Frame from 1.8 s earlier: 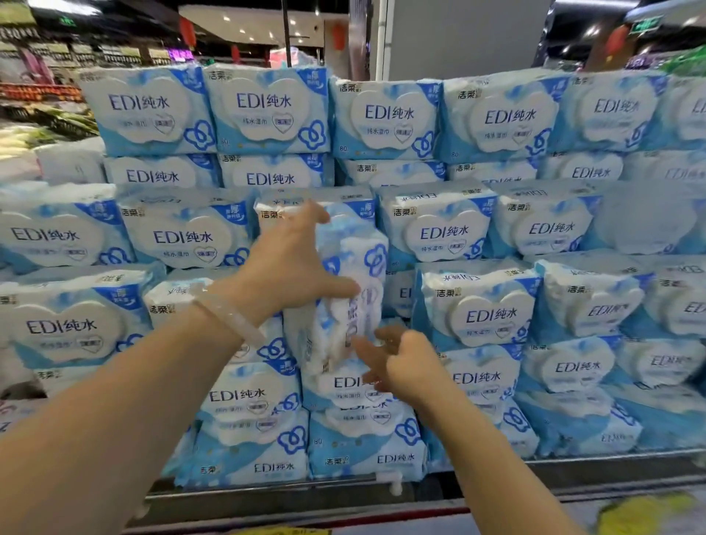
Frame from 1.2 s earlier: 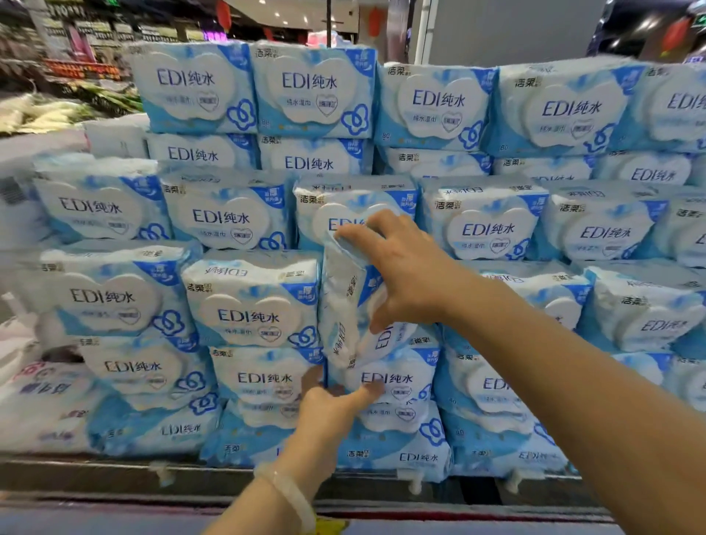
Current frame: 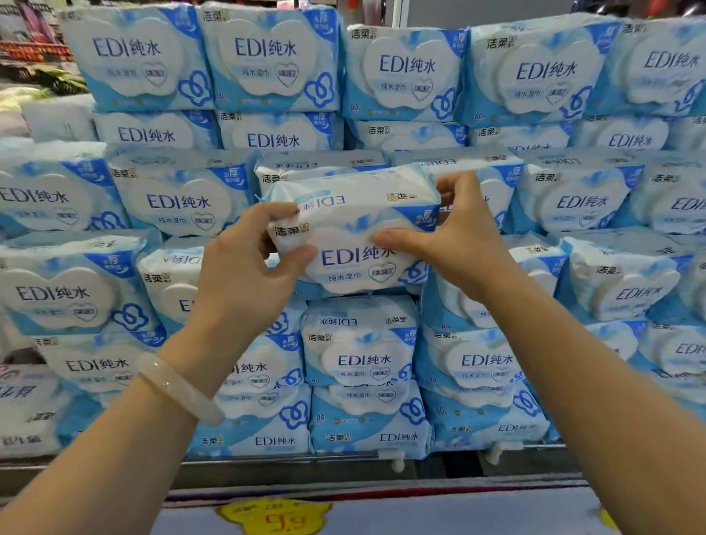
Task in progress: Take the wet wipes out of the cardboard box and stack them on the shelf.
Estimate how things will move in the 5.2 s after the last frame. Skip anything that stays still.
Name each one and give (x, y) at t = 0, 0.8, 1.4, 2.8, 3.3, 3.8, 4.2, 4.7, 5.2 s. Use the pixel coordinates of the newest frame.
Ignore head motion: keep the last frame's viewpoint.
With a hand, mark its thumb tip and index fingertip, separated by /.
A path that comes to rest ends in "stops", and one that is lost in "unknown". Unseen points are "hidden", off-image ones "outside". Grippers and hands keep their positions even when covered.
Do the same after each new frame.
blue and white wet wipes pack: (355, 232) (357, 286) (344, 287) hidden hidden hidden hidden hidden hidden
left hand: (313, 242)/(299, 203) (332, 287)/(313, 256) (325, 318)/(315, 232) outside outside outside outside outside outside
right hand: (374, 234)/(425, 182) (373, 296)/(397, 243) (364, 313)/(368, 233) outside outside outside outside outside outside

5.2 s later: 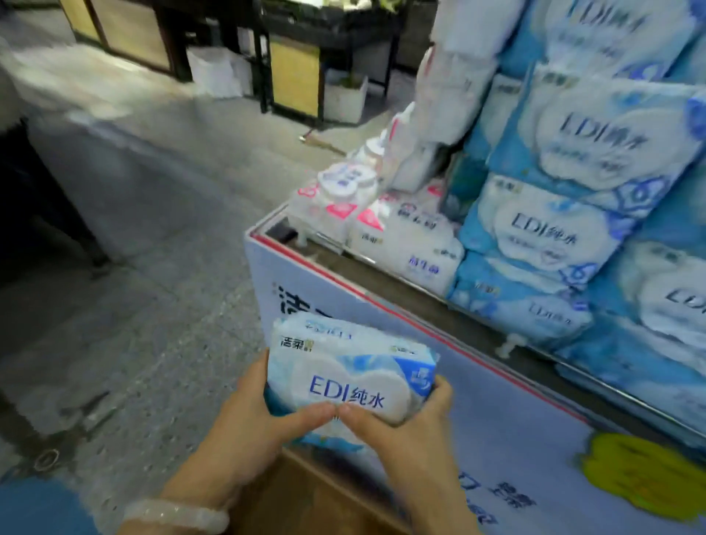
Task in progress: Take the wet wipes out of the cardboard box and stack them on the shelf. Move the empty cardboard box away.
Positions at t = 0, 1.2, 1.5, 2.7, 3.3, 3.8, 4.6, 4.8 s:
blue and white wet wipes pack: (349, 383) (419, 163) (421, 166) (421, 178) hidden hidden hidden hidden
open brown cardboard box: (303, 505) (303, 505) (303, 505) (303, 505) (303, 505) outside outside hidden
left hand: (343, 415)/(311, 360) (418, 195)/(386, 150) (412, 198)/(387, 125) (350, 349)/(325, 296) outside outside outside outside
right hand: (340, 423)/(405, 374) (435, 195)/(444, 132) (437, 198)/(442, 135) (376, 370)/(375, 323) (316, 507)/(319, 475) (332, 496)/(346, 477) (163, 476)/(178, 468) (64, 489)/(84, 478)

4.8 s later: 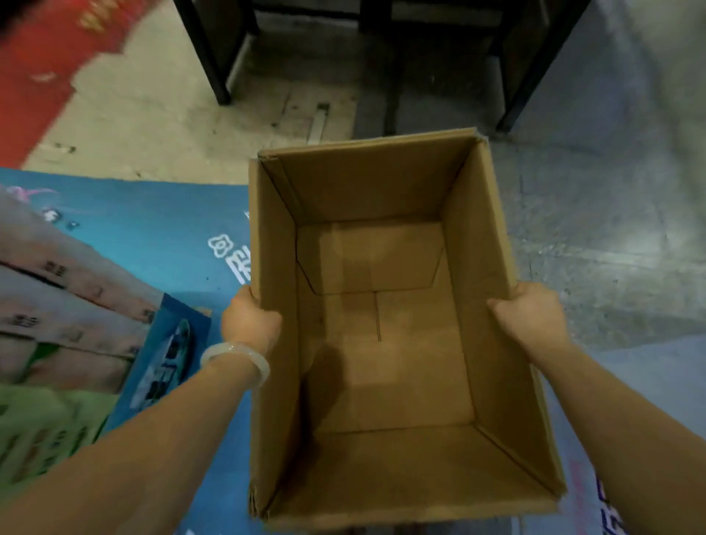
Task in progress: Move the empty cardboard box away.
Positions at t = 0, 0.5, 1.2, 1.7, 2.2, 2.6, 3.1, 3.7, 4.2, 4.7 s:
open brown cardboard box: (392, 329) (273, 102) outside outside outside outside outside outside outside outside
left hand: (262, 313)/(265, 302) (40, 81)/(48, 73) outside outside outside outside outside outside outside outside
right hand: (490, 299)/(498, 305) (439, 38)/(452, 35) outside outside outside outside outside outside outside outside

